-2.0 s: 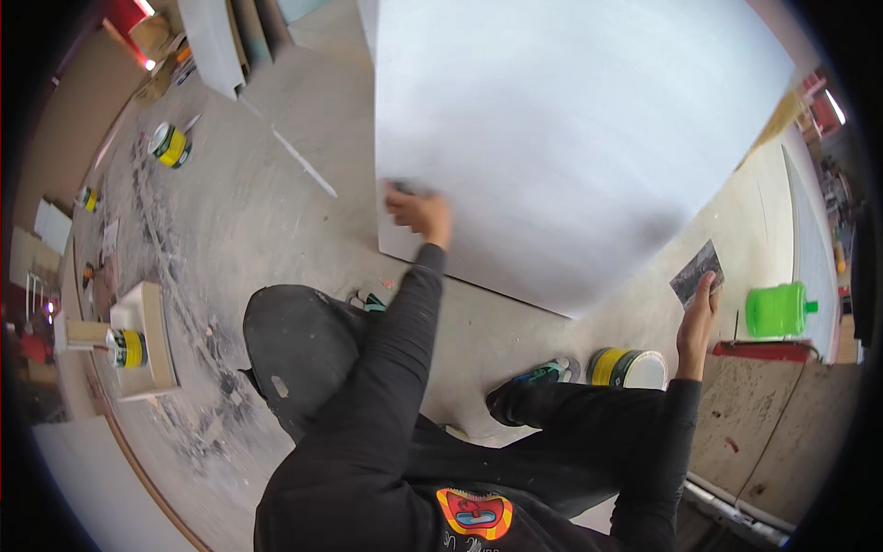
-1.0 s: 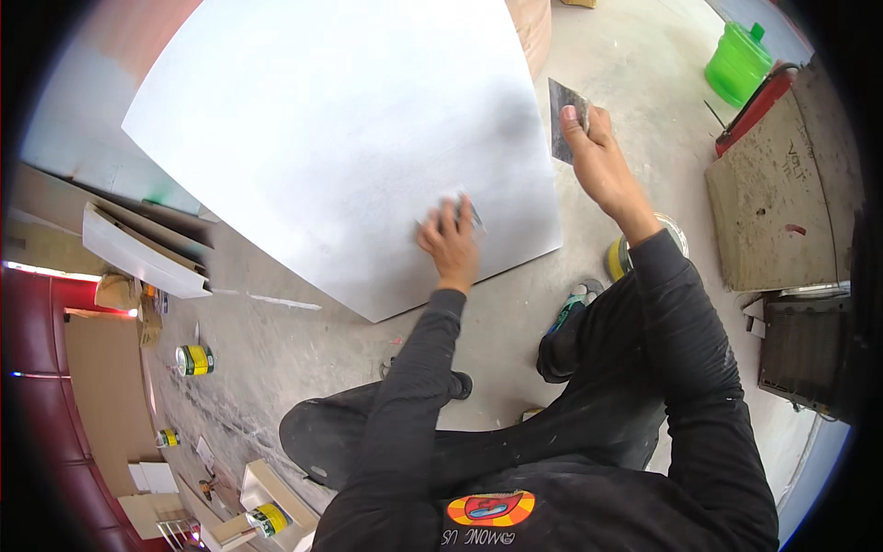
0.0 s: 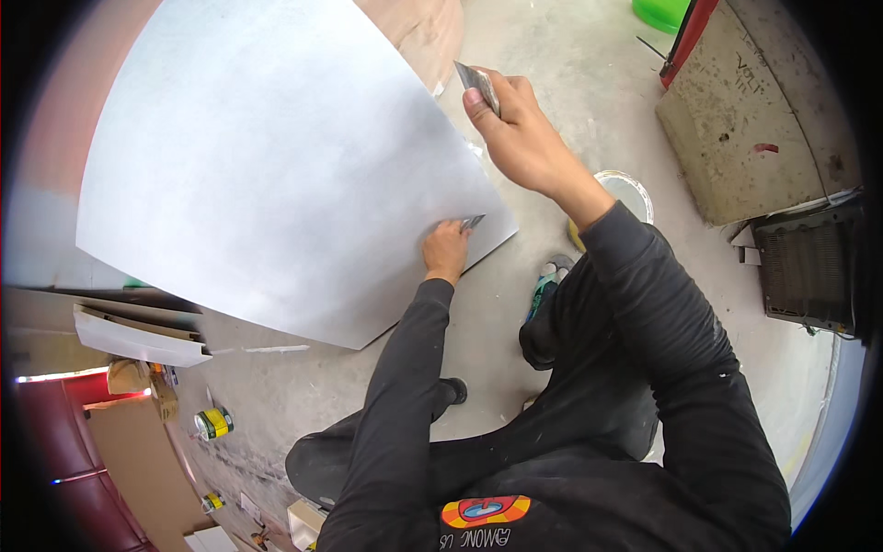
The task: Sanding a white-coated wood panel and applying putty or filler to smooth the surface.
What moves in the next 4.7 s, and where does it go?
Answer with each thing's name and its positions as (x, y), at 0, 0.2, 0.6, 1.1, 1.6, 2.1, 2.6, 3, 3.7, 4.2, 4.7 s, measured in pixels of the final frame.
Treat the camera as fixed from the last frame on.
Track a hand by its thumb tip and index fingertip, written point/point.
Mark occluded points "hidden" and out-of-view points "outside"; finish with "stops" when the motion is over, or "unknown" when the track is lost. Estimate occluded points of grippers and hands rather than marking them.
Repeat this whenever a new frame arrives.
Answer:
metal putty scraper: (468, 224) (419, 137) (494, 230) (500, 225) (374, 180) (427, 240) (398, 249) (302, 208) (366, 242) (370, 307) (344, 306)
metal putty scraper: (476, 86) (493, 72) (507, 67) (504, 75) (501, 83) (493, 100) (488, 103) (493, 105) (427, 203) (407, 222) (427, 268)
left hand: (463, 225)/(453, 223) (417, 142)/(408, 145) (488, 231)/(481, 231) (499, 229)/(492, 232) (390, 187)/(376, 192) (416, 246)/(407, 246) (402, 259)/(391, 256) (312, 216)/(300, 216) (347, 242)/(353, 232) (334, 310)/(340, 295) (337, 307)/(322, 300)
right hand: (467, 96)/(473, 75) (483, 84)/(489, 63) (494, 77)/(499, 62) (494, 88)/(502, 66) (495, 92)/(498, 69) (486, 110)/(489, 89) (488, 114)/(488, 93) (488, 118)/(485, 98) (437, 220)/(406, 195) (418, 239)/(388, 217) (425, 260)/(420, 254)

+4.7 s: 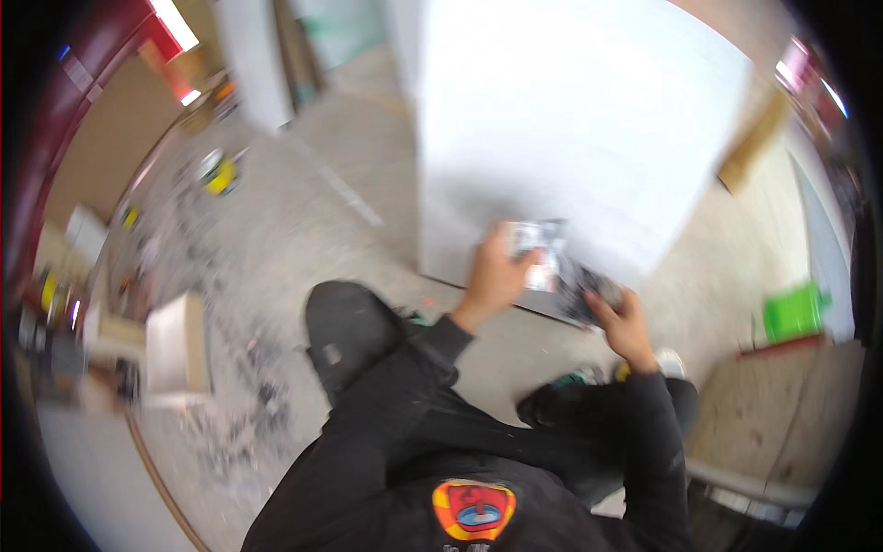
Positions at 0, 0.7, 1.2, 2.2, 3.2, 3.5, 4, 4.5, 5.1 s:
metal putty scraper: (535, 253) (531, 258) (535, 263) (473, 260) (477, 264) (473, 263) (493, 261) (616, 320) (523, 281)
metal putty scraper: (588, 293) hidden hidden (648, 358) (630, 356) (624, 355) (642, 362) (659, 373) hidden
left hand: (533, 248)/(524, 232) (522, 246)/(518, 240) (524, 252)/(520, 244) (468, 242)/(469, 236) (473, 246)/(472, 242) (468, 248)/(468, 241) (489, 238)/(497, 241) (619, 302)/(618, 304) (520, 263)/(527, 266)
right hand: (596, 288)/(591, 282) (684, 346)/(689, 336) (534, 320)/(539, 313) (649, 365)/(648, 366) (630, 361)/(628, 363) (622, 361)/(620, 363) (645, 374)/(645, 366) (652, 387)/(666, 372) (632, 354)/(631, 352)

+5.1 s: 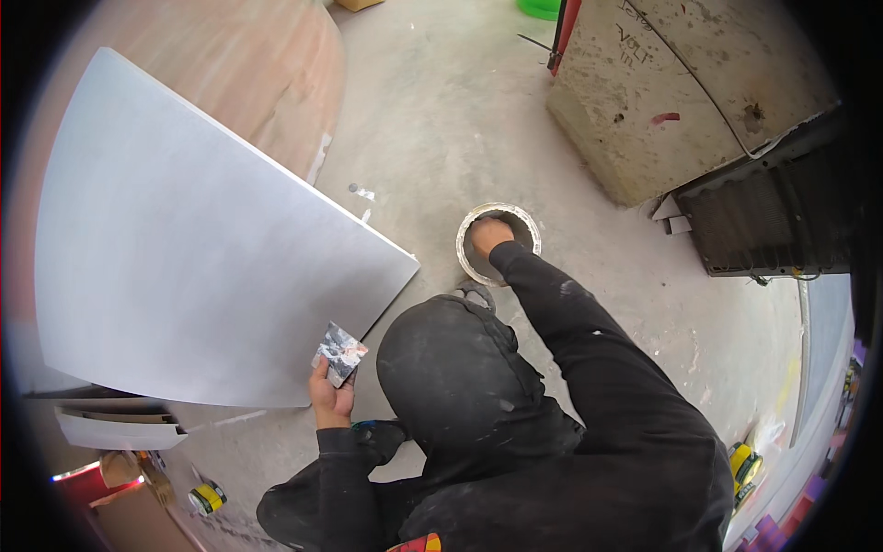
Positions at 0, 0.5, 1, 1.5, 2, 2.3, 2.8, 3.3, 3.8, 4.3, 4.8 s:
metal putty scraper: (339, 353) (343, 361) (363, 335) (444, 253) (437, 248) (405, 235) (252, 346) (239, 380) (208, 392) (208, 384) (179, 420)
metal putty scraper: hidden hidden (488, 242) (473, 260) (472, 250) (491, 248) (379, 158) (249, 349) (251, 371) (209, 388) (100, 241)
left hand: (321, 354)/(328, 341) (340, 360)/(345, 348) (355, 337)/(363, 325) (429, 244)/(441, 238) (422, 246)/(429, 233) (375, 238)/(398, 223) (224, 360)/(231, 332) (228, 397)/(226, 382) (196, 407)/(195, 391) (191, 391)/(192, 376) (173, 440)/(172, 429)
right hand: (478, 240)/(478, 237) (483, 244)/(484, 243) (497, 246)/(490, 239) (498, 290)/(477, 268) (494, 286)/(470, 258) (502, 265)/(491, 241) (424, 145)/(390, 137) (252, 343)/(235, 323) (291, 365)/(236, 371) (239, 381)/(202, 388) (132, 245)/(104, 252)

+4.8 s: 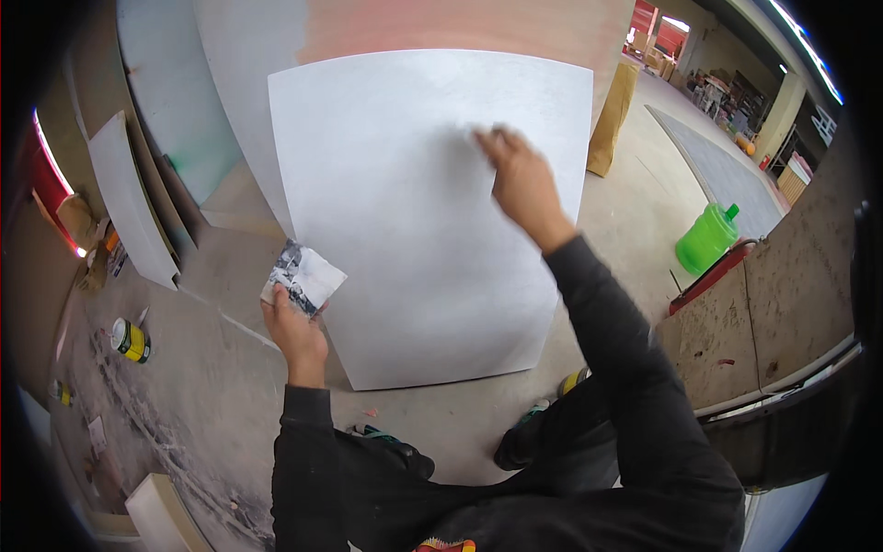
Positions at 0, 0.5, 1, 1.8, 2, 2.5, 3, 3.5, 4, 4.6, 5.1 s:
metal putty scraper: (304, 282) (306, 276) (314, 279) (323, 278) (328, 276) (320, 280) (267, 284) (276, 291) (279, 295) (285, 288) (280, 287)
metal putty scraper: (481, 134) (462, 159) (493, 65) (403, 98) (511, 67) (420, 55) (343, 222) (529, 72) (551, 99) (582, 78) (560, 79)
left hand: (275, 284)/(278, 277) (276, 280)/(280, 271) (285, 279)/(289, 269) (296, 276)/(303, 265) (299, 276)/(305, 264) (289, 280)/(294, 270) (240, 292)/(242, 281) (245, 298)/(247, 286) (251, 298)/(253, 286) (254, 292)/(255, 281) (254, 291)/(255, 280)
right hand: (497, 170)/(475, 141) (465, 175)/(454, 150) (499, 81)/(498, 70) (422, 105)/(425, 88) (513, 87)/(517, 72) (414, 82)/(421, 68) (337, 251)/(335, 231) (526, 101)/(536, 72) (543, 116)/(555, 106) (568, 90)/(572, 91) (554, 93)/(556, 91)

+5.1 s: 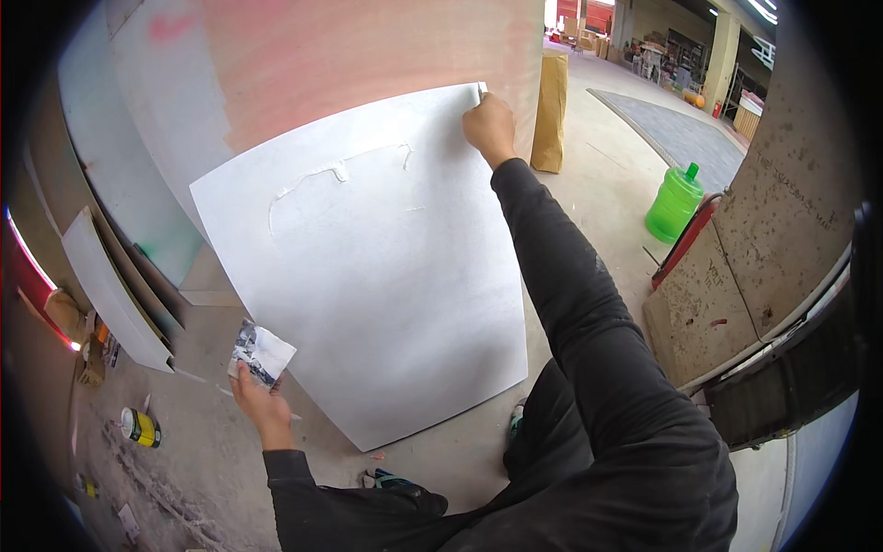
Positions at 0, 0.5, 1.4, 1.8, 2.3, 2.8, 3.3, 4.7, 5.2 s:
metal putty scraper: (480, 94) (428, 106) (461, 90) (287, 173) (388, 155) (386, 155) (371, 134) (432, 126) (385, 110)
right hand: (476, 110)/(479, 107) (436, 117)/(437, 109) (459, 100)/(461, 101) (301, 179)/(299, 167) (409, 166)/(398, 143) (406, 174)/(403, 152) (386, 145)/(382, 119) (440, 139)/(432, 121) (384, 129)/(390, 113)

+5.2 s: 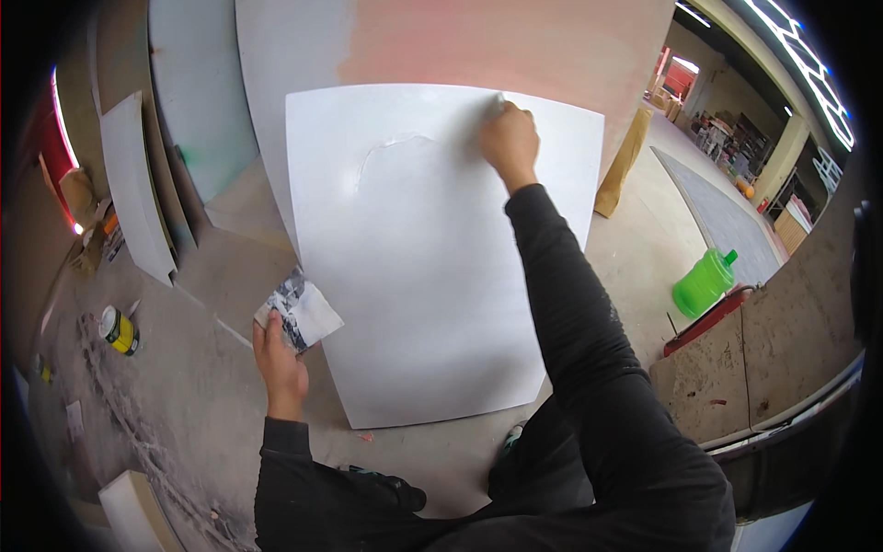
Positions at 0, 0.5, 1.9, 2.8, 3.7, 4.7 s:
metal putty scraper: (298, 310) (273, 318) (279, 337) (275, 338) (282, 328) (280, 326)
metal putty scraper: (501, 103) (330, 183) (604, 169) (425, 262) (568, 174) (567, 193)
left hand: (270, 312)/(273, 299) (243, 323)/(245, 305) (245, 341)/(247, 325) (245, 340)/(246, 321) (250, 329)/(252, 312) (248, 326)/(251, 307)
right hand: (496, 122)/(503, 108) (329, 203)/(338, 181) (596, 180)/(595, 176) (435, 278)/(430, 254) (560, 185)/(564, 176) (558, 215)/(569, 186)

